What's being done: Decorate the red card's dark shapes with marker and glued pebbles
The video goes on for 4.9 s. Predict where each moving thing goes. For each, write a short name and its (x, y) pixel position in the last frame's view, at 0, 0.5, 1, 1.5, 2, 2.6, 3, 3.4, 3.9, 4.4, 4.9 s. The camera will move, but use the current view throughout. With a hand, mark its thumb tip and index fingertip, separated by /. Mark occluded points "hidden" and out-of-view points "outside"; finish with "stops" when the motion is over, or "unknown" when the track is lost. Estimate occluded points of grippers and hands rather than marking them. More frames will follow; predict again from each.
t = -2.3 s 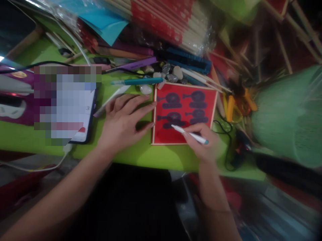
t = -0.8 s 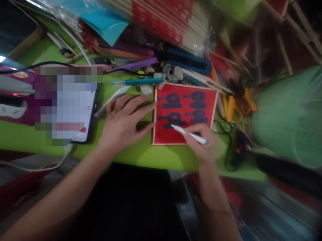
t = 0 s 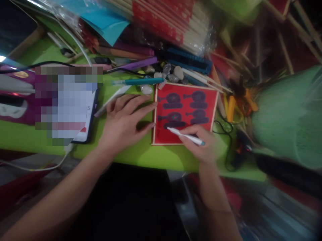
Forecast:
white marker with teal end: (186, 136) (226, 127) (220, 128) (207, 138) (203, 136) (203, 136) (203, 138) (205, 142) (207, 131) (196, 134) (193, 132)
translucent marker cap: (162, 85) (162, 85) (162, 85) hidden hidden hidden hidden hidden (163, 113) (163, 118) (172, 122)
left hand: (152, 122)/(159, 104) (154, 121)/(156, 100) (152, 120)/(154, 97) (149, 119)/(153, 102) (147, 125)/(153, 108) (151, 105)/(152, 99) (162, 98)/(158, 96) (164, 99)/(160, 98) (166, 114)/(161, 115) (164, 120)/(162, 115) (170, 122)/(167, 118)
right hand: (180, 135)/(180, 134) (223, 126)/(223, 121) (216, 128)/(213, 119) (196, 139)/(196, 126) (189, 137)/(193, 124) (189, 143)/(192, 128) (190, 143)/(192, 130) (199, 146)/(195, 134) (205, 135)/(198, 123) (198, 138)/(190, 128) (195, 134)/(189, 128)

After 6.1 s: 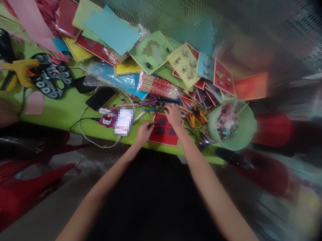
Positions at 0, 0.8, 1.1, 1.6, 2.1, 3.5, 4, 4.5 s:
grey pebble: hidden (167, 108) (165, 117) (161, 126) (167, 121) (164, 133) stops
left hand: (153, 126)/(155, 123) (151, 122)/(152, 121) (154, 123)/(155, 121) (160, 128)/(160, 125) (151, 128)/(152, 124) (163, 136)/(167, 128) (164, 136)/(165, 131) (164, 138)/(164, 134)
right hand: (166, 110)/(164, 108) (166, 109)/(165, 109) (163, 118)/(164, 114) (161, 130)/(160, 125) (165, 122)/(166, 121) (164, 132)/(167, 134) (162, 135)/(168, 139) (163, 135)/(169, 139)

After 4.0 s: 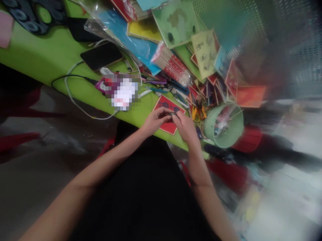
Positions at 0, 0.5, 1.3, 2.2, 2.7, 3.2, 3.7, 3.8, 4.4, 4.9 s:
grey pebble: (173, 114) (172, 115) (172, 116) (169, 113) (166, 109) (165, 108) (167, 112) stops
left hand: (174, 117)/(173, 113) (173, 119)/(172, 116) (172, 118)/(172, 115) (170, 114)/(167, 112) (167, 111)/(165, 109) (163, 110)/(162, 108) (166, 113)/(165, 111) (166, 113)/(165, 111) (167, 114)/(166, 113) (167, 113)/(165, 115)
right hand: (171, 116)/(176, 122) (171, 117)/(176, 123) (174, 114)/(176, 123) (170, 113)/(168, 114) (175, 113)/(174, 116) (164, 119)/(167, 117) (169, 112)/(169, 121) (169, 113)/(169, 121) (168, 113)/(169, 121) (168, 115)/(171, 110)

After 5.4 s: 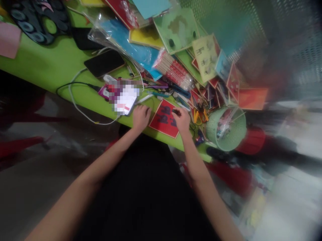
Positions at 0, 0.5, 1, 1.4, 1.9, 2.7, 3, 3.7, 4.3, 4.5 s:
grey pebble: (174, 111) (167, 109) (169, 108) (171, 93) (172, 93) (171, 108) (168, 107) (169, 110) (166, 115) (164, 116)
left hand: (151, 110)/(150, 114) (152, 111)/(152, 113) (152, 112)/(151, 113) (152, 112)/(151, 113) (152, 112)/(151, 113) (174, 110)/(172, 108) (167, 108)/(166, 107) (171, 112)/(172, 107) (169, 115)/(172, 111) (169, 116)/(174, 111)
right hand: (173, 112)/(173, 110) (167, 111)/(166, 108) (170, 109)/(168, 106) (173, 96)/(170, 91) (172, 94)/(170, 92) (178, 107)/(177, 105) (179, 107)/(177, 106) (175, 108)/(175, 108) (169, 111)/(169, 116) (169, 111)/(169, 113)

